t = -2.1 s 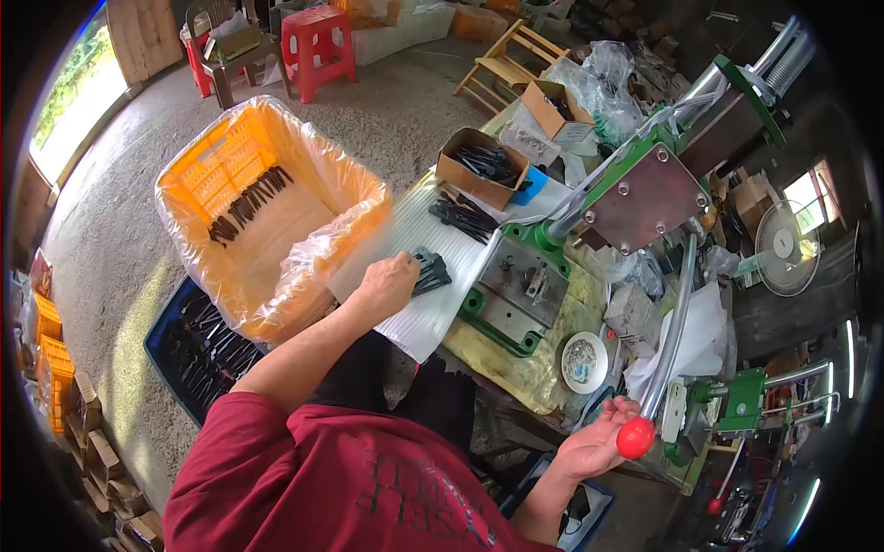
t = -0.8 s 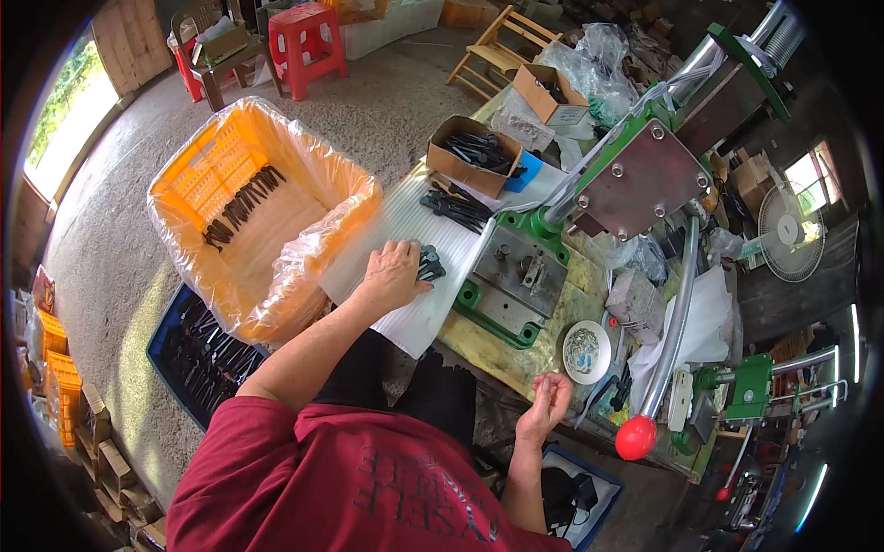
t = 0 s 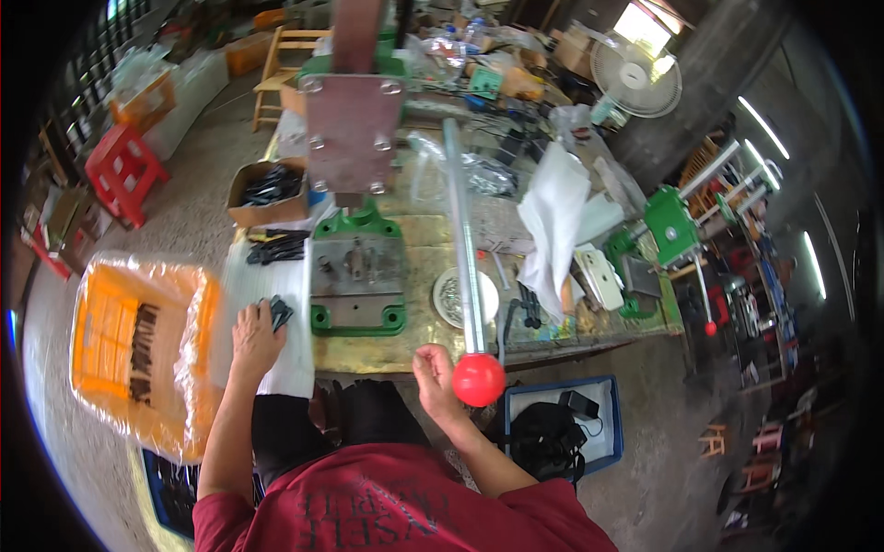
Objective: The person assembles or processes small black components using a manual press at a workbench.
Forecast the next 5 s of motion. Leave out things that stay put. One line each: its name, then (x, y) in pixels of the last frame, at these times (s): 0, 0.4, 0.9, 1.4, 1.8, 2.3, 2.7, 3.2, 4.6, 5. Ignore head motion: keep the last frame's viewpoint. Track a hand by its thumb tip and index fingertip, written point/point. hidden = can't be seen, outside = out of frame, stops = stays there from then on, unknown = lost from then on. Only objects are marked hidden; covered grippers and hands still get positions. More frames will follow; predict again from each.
bundle of black plastic parts: (278, 313) (274, 312) (273, 311) (276, 310) (278, 306) (280, 303) (280, 304) (284, 303) (270, 316) (272, 330)
left hand: (281, 329)/(266, 303) (276, 329)/(263, 302) (274, 330)/(263, 300) (274, 331)/(264, 298) (273, 329)/(269, 296) (272, 323)/(271, 296) (270, 321)/(268, 302) (275, 324)/(271, 307) (295, 315)/(268, 291) (293, 320)/(277, 303)
right hand: (419, 358)/(419, 353) (415, 360)/(416, 355) (407, 363)/(411, 360) (409, 364)/(411, 360) (409, 365)/(411, 362) (405, 366)/(408, 364) (407, 364)/(409, 361) (410, 363)/(412, 360) (262, 302)/(265, 296) (262, 316)/(264, 311)

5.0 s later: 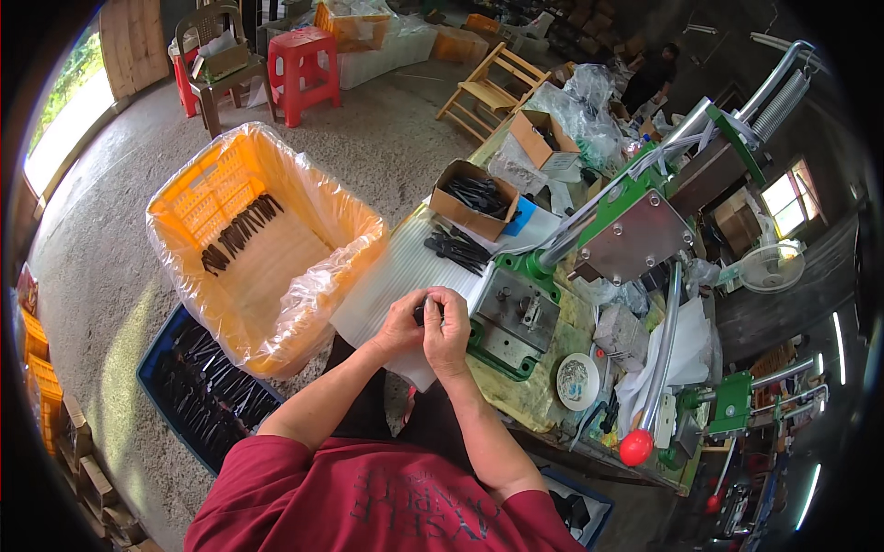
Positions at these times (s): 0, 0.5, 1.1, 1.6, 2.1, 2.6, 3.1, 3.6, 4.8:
bundle of black plastic parts: (421, 313) (416, 310) (414, 302) (413, 295) (400, 288) (371, 267) (349, 285) (153, 306) (142, 375)
left hand: (444, 316)/(438, 294) (439, 315)/(437, 299) (435, 316)/(430, 296) (431, 308)/(427, 298) (418, 290)/(414, 282) (392, 263)/(387, 258) (364, 278)/(360, 270) (165, 294)/(161, 288) (155, 376)/(151, 374)
right hand: (432, 300)/(434, 297) (424, 297)/(429, 292) (415, 299)/(419, 294) (416, 298)/(423, 281) (413, 326)/(429, 301) (408, 332)/(421, 308) (419, 335)/(429, 310) (428, 327)/(435, 305) (435, 322)/(441, 301)

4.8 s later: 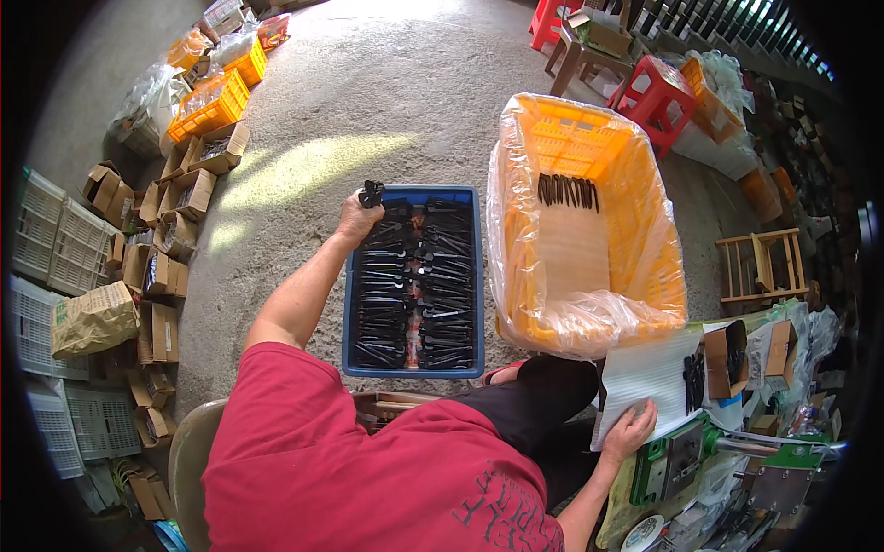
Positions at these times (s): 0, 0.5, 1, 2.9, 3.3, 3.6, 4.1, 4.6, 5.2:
bundle of black plastic parts: (372, 196) (388, 212) (396, 222) (399, 231) (398, 234) (398, 221) (398, 221) hidden hidden
left hand: (383, 208)/(380, 203) (383, 220)/(380, 210) (389, 235)/(390, 222) (395, 256)/(395, 217) (392, 258)/(395, 218) (396, 232)/(393, 200) (428, 172)/(424, 148) (610, 273)/(634, 248) (681, 389)/(694, 383)
right hand: (634, 410)/(651, 400) (635, 410)/(652, 402) (636, 413)/(652, 404) (636, 413)/(653, 406) (635, 413)/(652, 404) (634, 414)/(650, 405) (639, 408)/(653, 401) (626, 453)/(639, 446) (613, 484)/(623, 479)

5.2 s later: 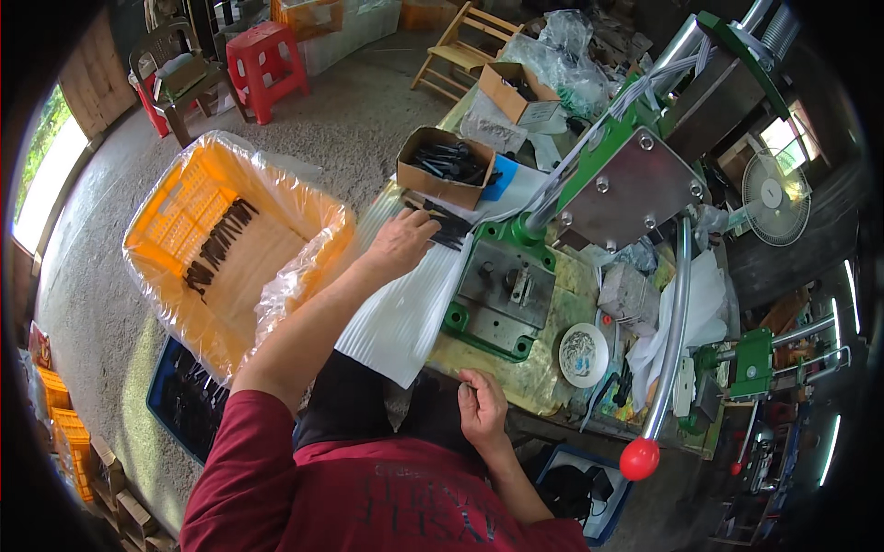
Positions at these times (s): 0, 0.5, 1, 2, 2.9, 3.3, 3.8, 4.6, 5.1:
long black plastic part: (437, 228) (437, 228) (440, 229) (441, 355) (436, 378) (444, 370) (447, 370) (447, 374) (452, 382)
left hand: (432, 245)/(438, 227) (435, 240)/(445, 230) (434, 235)/(445, 228) (423, 350)/(428, 341) (426, 368)/(428, 356) (425, 354)/(434, 337) (456, 380)/(463, 372) (454, 380)/(458, 382) (457, 393)/(460, 395)
right hand: (464, 386)/(467, 372) (465, 379)/(468, 367) (460, 380)/(463, 368) (489, 372)/(489, 353) (462, 381)/(459, 389) (472, 380)/(461, 388) (474, 385)/(461, 395) (553, 385)/(552, 382) (597, 361)/(599, 357)

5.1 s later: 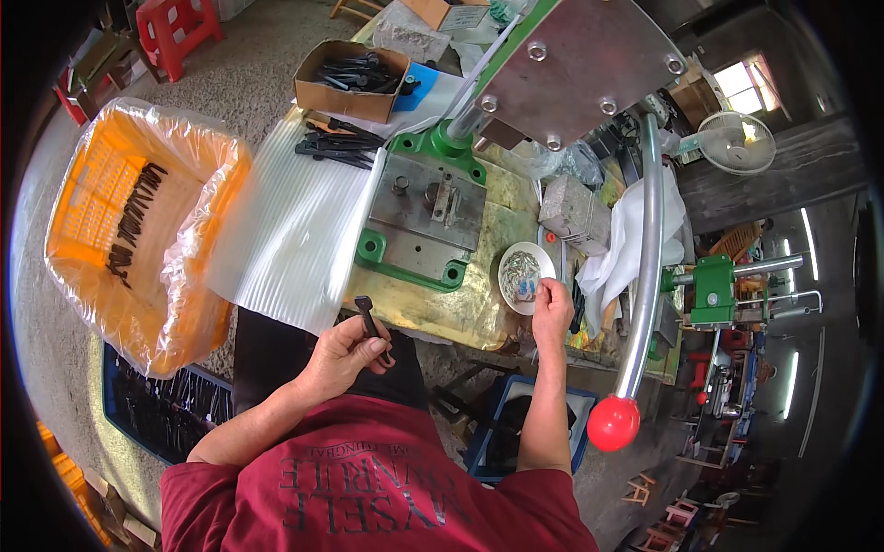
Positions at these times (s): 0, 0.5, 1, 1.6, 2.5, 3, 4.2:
long black plastic part: (373, 330) (376, 330) (375, 332) (377, 332) (377, 335) (392, 340) (396, 345)
small metal pin: hidden hidden hidden (524, 285) (511, 305) (438, 341) hidden
left hand: (383, 340)/(387, 341) (386, 342)/(389, 343) (387, 343)/(390, 345) (385, 340)/(389, 341) (387, 347)/(392, 340) (399, 352)/(400, 343) (383, 357)/(378, 351)
right hand: (543, 285)/(545, 281) (536, 270)/(539, 266) (531, 275)/(534, 272) (527, 283)/(530, 277) (506, 303)/(504, 296) (450, 323)/(445, 327) (401, 343)/(398, 343)

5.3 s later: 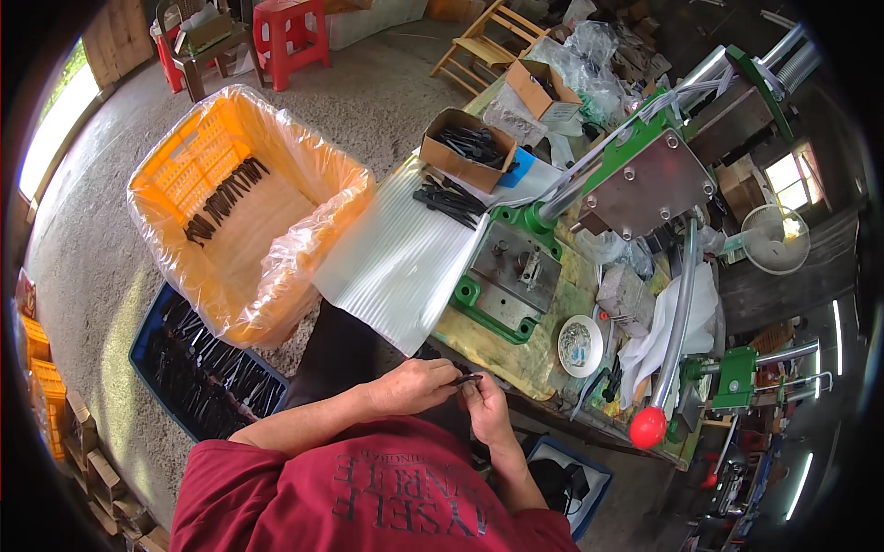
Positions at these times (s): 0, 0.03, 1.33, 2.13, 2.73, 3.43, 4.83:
long black plastic part: (464, 379) (464, 378) (437, 332) (436, 333) (439, 327) (486, 240) (515, 236)
left hand: (452, 391)/(456, 380) (452, 390)/(456, 380) (448, 344)/(453, 340) (448, 346)/(452, 344) (452, 339)/(456, 338) (494, 245)/(497, 245) (520, 242)/(520, 240)
right hand: (464, 383)/(463, 386) (464, 383)/(462, 386) (474, 358)/(464, 361) (469, 358)/(462, 360) (471, 359)/(464, 360) (502, 377)/(494, 379) (503, 385)/(497, 387)

